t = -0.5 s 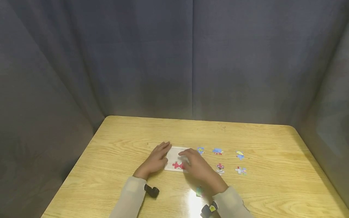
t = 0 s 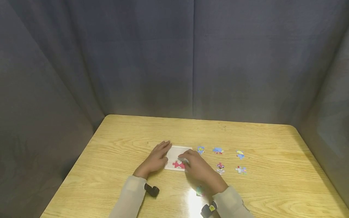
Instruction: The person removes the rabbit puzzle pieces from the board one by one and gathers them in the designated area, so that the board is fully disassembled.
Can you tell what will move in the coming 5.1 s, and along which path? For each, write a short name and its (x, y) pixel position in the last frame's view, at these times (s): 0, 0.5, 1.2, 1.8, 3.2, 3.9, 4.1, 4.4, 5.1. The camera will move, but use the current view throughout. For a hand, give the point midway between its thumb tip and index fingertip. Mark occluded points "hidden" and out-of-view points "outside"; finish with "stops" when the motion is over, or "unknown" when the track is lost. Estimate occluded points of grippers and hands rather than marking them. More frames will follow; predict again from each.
red puzzle piece with a white patch: (179, 165) (179, 165) (179, 165) (179, 165) (179, 163) (185, 173) (191, 180) (202, 187) (219, 192)
right hand: (182, 158) (182, 160) (182, 160) (181, 160) (181, 159) (188, 169) (194, 175) (205, 182) (220, 187)

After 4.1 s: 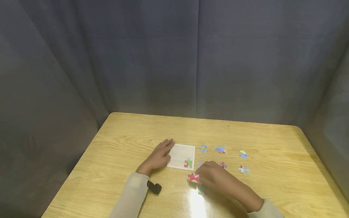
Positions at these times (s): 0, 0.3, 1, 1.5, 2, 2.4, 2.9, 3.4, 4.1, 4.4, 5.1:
red puzzle piece with a white patch: (194, 178) (205, 186) (222, 191) (223, 193) stops
right hand: (197, 173) (208, 180) (223, 186) (225, 187) (224, 188) (223, 185) (216, 174) (201, 159) (188, 155) (188, 159) (189, 159)

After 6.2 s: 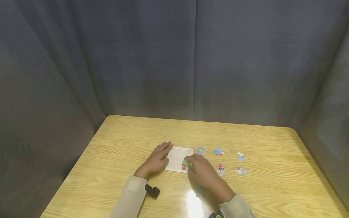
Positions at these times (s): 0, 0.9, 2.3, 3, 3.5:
bright green and red corner puzzle piece: (186, 165) (187, 166) (239, 194) (242, 196) (242, 197)
right hand: (187, 160) (189, 161) (237, 187) (242, 190) (240, 190)

